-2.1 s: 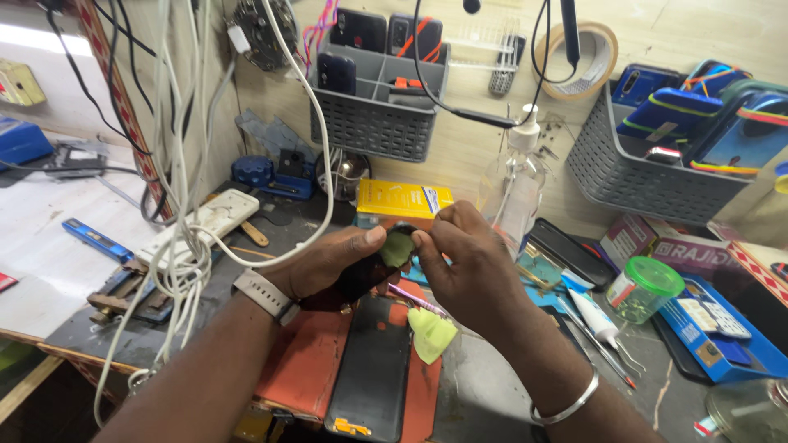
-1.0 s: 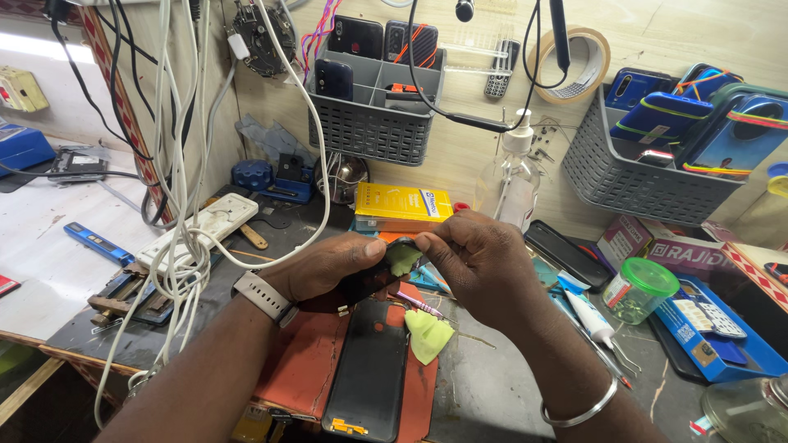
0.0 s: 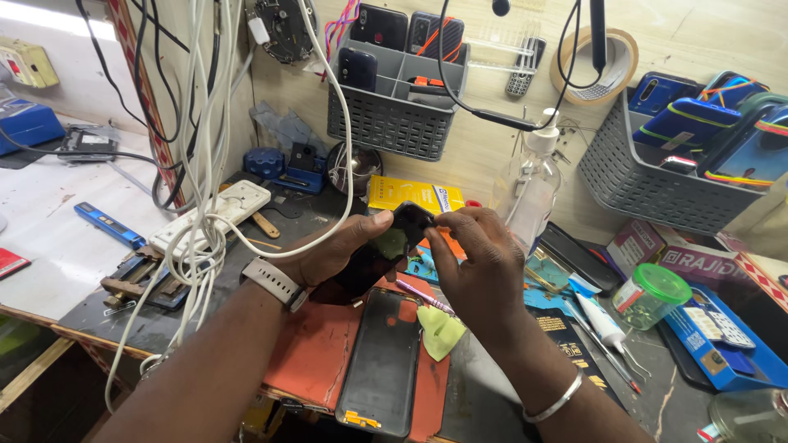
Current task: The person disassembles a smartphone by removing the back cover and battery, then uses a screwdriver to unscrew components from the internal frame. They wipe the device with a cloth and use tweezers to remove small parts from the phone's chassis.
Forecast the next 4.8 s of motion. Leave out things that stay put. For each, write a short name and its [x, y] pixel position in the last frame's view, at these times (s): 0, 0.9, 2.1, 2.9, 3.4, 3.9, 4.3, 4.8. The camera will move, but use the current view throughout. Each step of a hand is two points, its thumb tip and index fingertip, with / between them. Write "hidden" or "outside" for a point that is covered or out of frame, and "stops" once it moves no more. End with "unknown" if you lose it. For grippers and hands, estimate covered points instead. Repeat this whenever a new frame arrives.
smartphone chassis with circuit boards: [374, 253] [349, 227] [369, 244] [365, 247] [369, 252] [367, 246] [365, 235] [412, 213]
black phone screen with yellow backing: [374, 253] [349, 227] [369, 244] [365, 247] [369, 252] [367, 246] hidden hidden
purple-handled precision tool: [422, 295] [422, 295] [490, 224] [473, 238] [498, 216] [498, 226] [476, 237] [464, 242]
left hand: [388, 213]/[407, 255] [343, 175]/[380, 197] [375, 209]/[405, 228] [368, 191]/[399, 224] [373, 202]/[400, 232] [359, 186]/[405, 216] [392, 235]/[379, 205] [387, 243]/[389, 180]
right hand: [429, 233]/[438, 219] [424, 292]/[433, 288] [450, 227]/[449, 214] [437, 230]/[435, 212] [461, 217]/[450, 209] [452, 224]/[444, 204] [437, 224]/[426, 213] [426, 230]/[420, 225]

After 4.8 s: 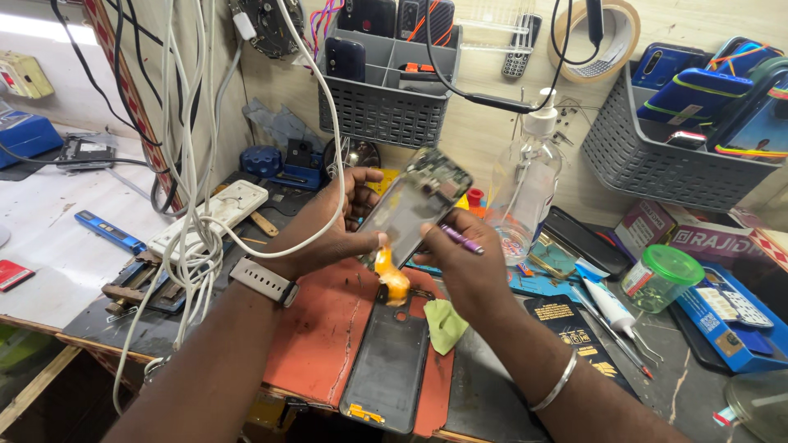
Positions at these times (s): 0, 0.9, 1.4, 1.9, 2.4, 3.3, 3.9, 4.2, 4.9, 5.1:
smartphone chassis with circuit boards: [409, 212] [352, 196] [346, 216] [350, 216] [354, 218] [355, 218] [355, 236] [356, 237] [392, 204] [395, 202]
purple-handled precision tool: [459, 239] [462, 247] [428, 258] [416, 256] [412, 258] [419, 253] [419, 256] [419, 256] [461, 226] [462, 227]
left hand: [385, 243]/[384, 179] [339, 174]/[373, 175] [325, 167]/[365, 175] [298, 155]/[367, 175] [302, 159]/[368, 178] [305, 157]/[369, 172] [311, 157]/[365, 187] [310, 158]/[362, 184] [378, 228]/[388, 163] [376, 228]/[386, 153]
right hand: [424, 228]/[417, 223] [425, 229]/[425, 220] [394, 262]/[393, 254] [386, 259]/[384, 251] [381, 263]/[380, 262] [386, 259]/[386, 256] [391, 266]/[397, 261] [391, 264]/[397, 260] [446, 218]/[439, 225] [444, 223]/[441, 227]

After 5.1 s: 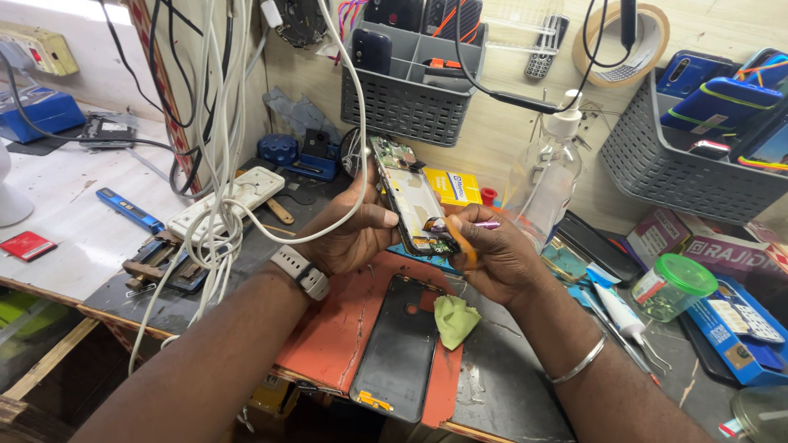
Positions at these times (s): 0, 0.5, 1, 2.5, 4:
smartphone chassis with circuit boards: [412, 197] [409, 198] [401, 196] [387, 178] [414, 196]
black phone screen with yellow backing: hidden hidden hidden [378, 181] [409, 195]
purple-handled precision tool: [478, 225] [475, 228] [472, 219] [442, 247] [472, 219]
left hand: [394, 221]/[407, 147] [387, 229]/[410, 149] [381, 227]/[402, 157] [404, 228]/[380, 152] [401, 248]/[390, 173]
right hand: [460, 220]/[456, 225] [457, 223]/[455, 227] [455, 217]/[449, 219] [414, 238]/[412, 220] [447, 213]/[446, 197]

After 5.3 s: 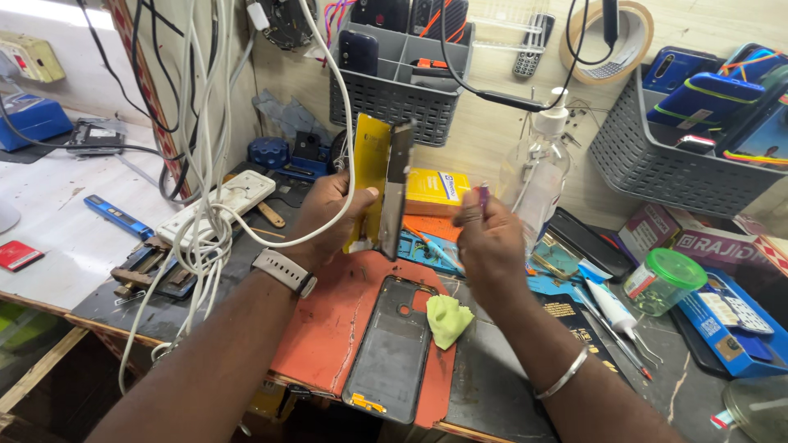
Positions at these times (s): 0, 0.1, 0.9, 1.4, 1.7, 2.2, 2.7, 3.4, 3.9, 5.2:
smartphone chassis with circuit boards: [396, 188] [395, 192] [434, 191] [435, 191] [434, 190] [429, 193] [429, 192] [382, 176] [389, 180] [407, 167]
black phone screen with yellow backing: [367, 181] [372, 186] [385, 183] [387, 179] [386, 177] [386, 183] [392, 184] [354, 163] [360, 162] [363, 165]
purple-handled precision tool: [483, 201] [461, 218] [464, 213] [454, 216] [451, 217] [440, 223] [440, 223] [422, 238] [434, 231] [447, 217]
left hand: [374, 192]/[387, 191] [378, 196]/[389, 199] [404, 251]/[359, 132] [383, 213]/[369, 142] [384, 208]/[389, 189] [408, 228]/[382, 190] [391, 210]/[395, 196] [376, 188]/[378, 188] [379, 190]/[389, 191] [350, 156]/[380, 153]
right hand: [466, 195]/[457, 219] [417, 223]/[430, 224] [438, 213]/[446, 234] [429, 216]/[442, 230] [427, 218]/[440, 231] [417, 224]/[431, 232] [417, 223]/[434, 235] [392, 259]/[401, 230] [400, 248]/[412, 225] [430, 226]/[421, 229]

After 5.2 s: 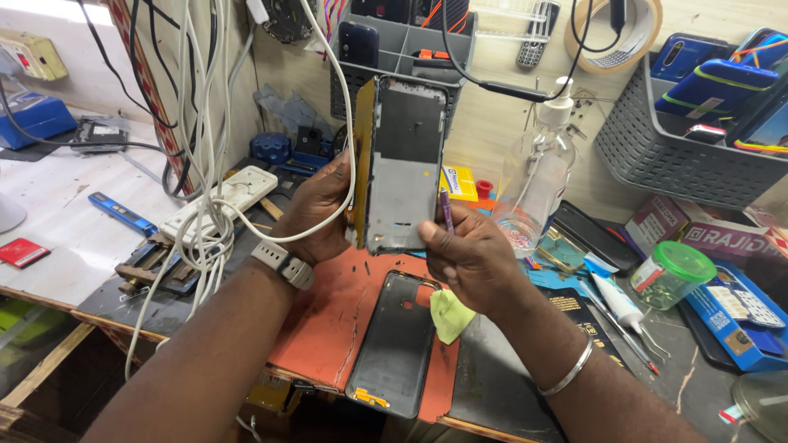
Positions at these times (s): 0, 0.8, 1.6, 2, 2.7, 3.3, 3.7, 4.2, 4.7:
smartphone chassis with circuit boards: [406, 164] [449, 149] [377, 282] [383, 277] [385, 284] [384, 293] [377, 290] [377, 293] [375, 297]
black phone screen with yellow backing: [362, 162] [354, 204] [328, 261] [325, 263] hidden hidden hidden hidden hidden
purple-handled precision tool: [447, 214] [484, 198] [422, 239] [433, 234] [447, 221] [448, 218] stops
left hand: [348, 153]/[379, 149] [346, 186]/[334, 208] [380, 214]/[393, 210] [376, 221]/[388, 206] [387, 217]/[401, 212] [392, 221]/[397, 217] [398, 217]/[400, 221] [396, 225]/[400, 222] [398, 226]/[397, 222]
right hand: [430, 224]/[421, 226] [458, 202]/[458, 210] [418, 244]/[404, 227] [428, 242]/[411, 224] [421, 229]/[425, 224] [418, 228]/[422, 225] [419, 226]/[419, 227] [419, 230]/[418, 230] [416, 232]/[414, 231]

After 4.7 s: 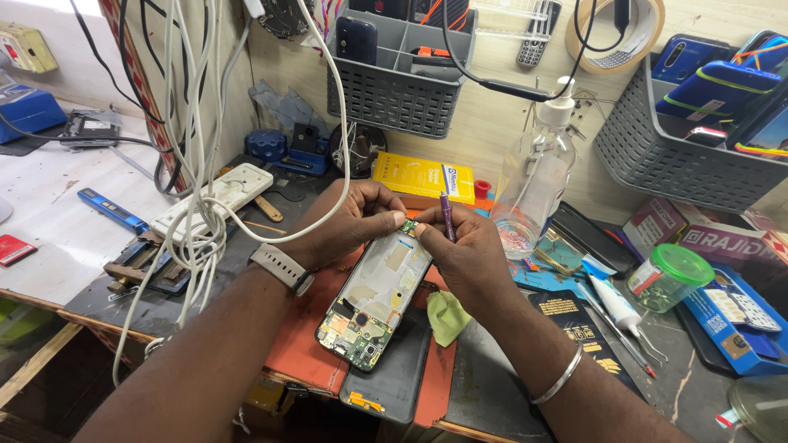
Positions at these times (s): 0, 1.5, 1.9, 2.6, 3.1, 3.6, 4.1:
smartphone chassis with circuit boards: [376, 295] [409, 210] [402, 148] [345, 184] [366, 201] [367, 200] [373, 208]
purple-handled precision tool: [447, 213] [447, 237] [450, 224] [441, 223] [453, 219] [462, 213] [462, 216]
left hand: [399, 223]/[399, 220] [402, 236]/[407, 219] [400, 217]/[404, 214] [385, 216]/[406, 189] [398, 243]/[404, 227] [398, 244]/[405, 224] [402, 245]/[406, 188]
right hand: [418, 230]/[416, 228] [431, 215]/[420, 229] [460, 191]/[424, 214] [418, 243]/[427, 202] [418, 229]/[422, 233] [423, 229]/[434, 220] [424, 227]/[434, 217]

